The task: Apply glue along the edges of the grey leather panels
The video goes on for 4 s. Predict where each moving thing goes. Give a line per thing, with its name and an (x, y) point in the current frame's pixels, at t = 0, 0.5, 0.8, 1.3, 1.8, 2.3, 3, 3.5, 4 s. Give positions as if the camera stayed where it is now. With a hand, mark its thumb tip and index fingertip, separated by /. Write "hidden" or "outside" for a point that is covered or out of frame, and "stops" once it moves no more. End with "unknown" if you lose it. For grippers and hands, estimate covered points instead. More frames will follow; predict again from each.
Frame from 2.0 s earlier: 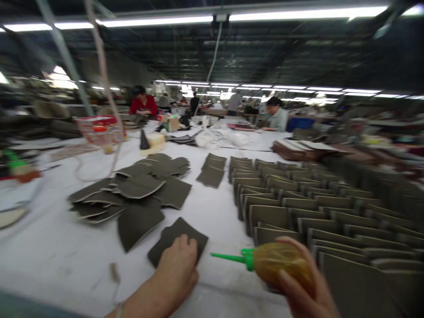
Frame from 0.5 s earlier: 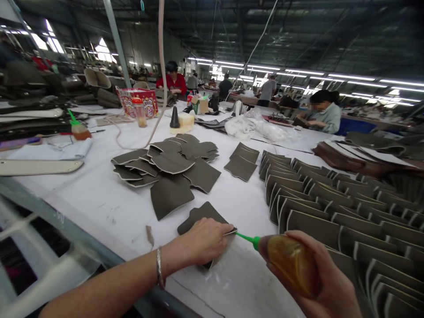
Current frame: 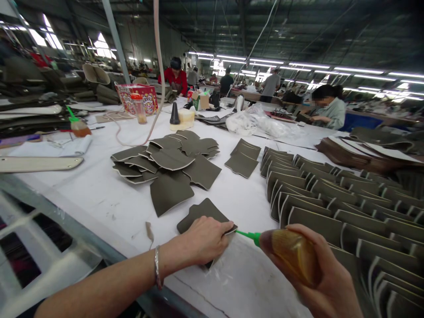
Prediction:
amber glue bottle with green nozzle: (289, 254) (290, 250) (290, 253) (281, 275) (278, 284) (281, 275) (283, 268) (290, 254) (291, 258)
left hand: (225, 235)/(235, 228) (225, 237)/(235, 229) (225, 237)/(235, 227) (224, 237)/(232, 219) (223, 235)/(223, 229) stops
right hand: (274, 255)/(286, 231) (279, 247)/(289, 230) (279, 253)/(288, 235) (273, 270)/(280, 245) (273, 280)/(279, 253) (274, 274)/(280, 248) (278, 263)/(284, 240) (280, 256)/(290, 236) (284, 257)/(294, 240)

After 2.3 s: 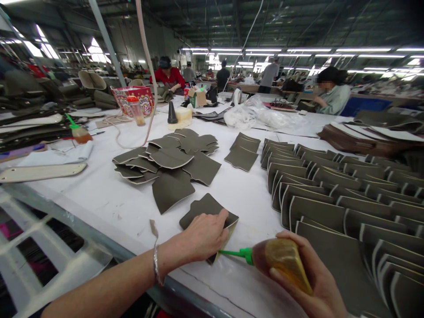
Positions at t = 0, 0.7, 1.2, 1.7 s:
amber glue bottle with green nozzle: (281, 262) (283, 256) (289, 242) (290, 246)
right hand: (273, 262)/(280, 237) (277, 251)/(284, 229) (279, 245)/(289, 225) (283, 245)/(293, 228)

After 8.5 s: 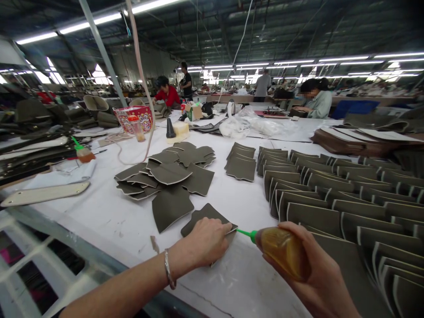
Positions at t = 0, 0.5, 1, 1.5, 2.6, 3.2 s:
amber glue bottle with green nozzle: (282, 250) (283, 251) (286, 247) (277, 267) (276, 278) (285, 254)
left hand: (221, 238)/(228, 236) (225, 241)/(232, 233) (225, 241)/(233, 230) stops
right hand: (270, 256)/(278, 230) (271, 252)/(279, 229) (274, 248)/(283, 230) (272, 260)/(278, 239) (269, 276)/(275, 253) (276, 257)/(285, 237)

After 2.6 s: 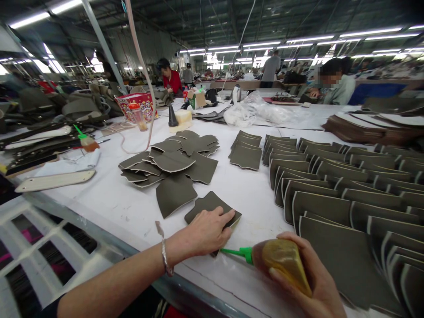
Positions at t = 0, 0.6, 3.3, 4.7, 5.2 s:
amber glue bottle with green nozzle: (280, 263) (290, 241) hidden (329, 254) (315, 246)
grey leather panel: (212, 217) (212, 218) (245, 158) stops
grey leather panel: (202, 169) (202, 169) (200, 169) (206, 212) (210, 211)
left hand: (229, 227)/(235, 213) (230, 227)/(236, 214) (230, 173)/(223, 165) (222, 228)/(227, 216) (221, 229)/(226, 223)
right hand: (273, 261)/(280, 239) (280, 243)/(290, 224) unknown

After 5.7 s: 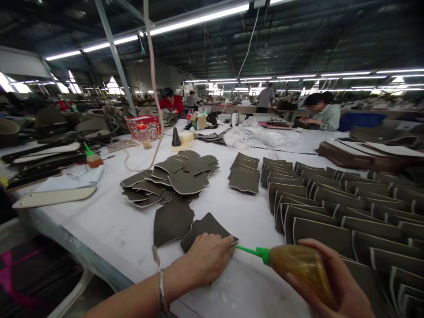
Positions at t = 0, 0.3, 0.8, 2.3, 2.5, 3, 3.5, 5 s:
amber glue bottle with green nozzle: (298, 269) (284, 264) (283, 266) (281, 280) (280, 283) (280, 289) (276, 298) (289, 268)
right hand: (292, 267)/(300, 244) (271, 267)/(281, 240) (271, 270)/(280, 243) (274, 276)/(280, 253) (272, 281)/(279, 257) (270, 290)/(276, 266) (270, 293)/(277, 267) (279, 267)/(289, 249)

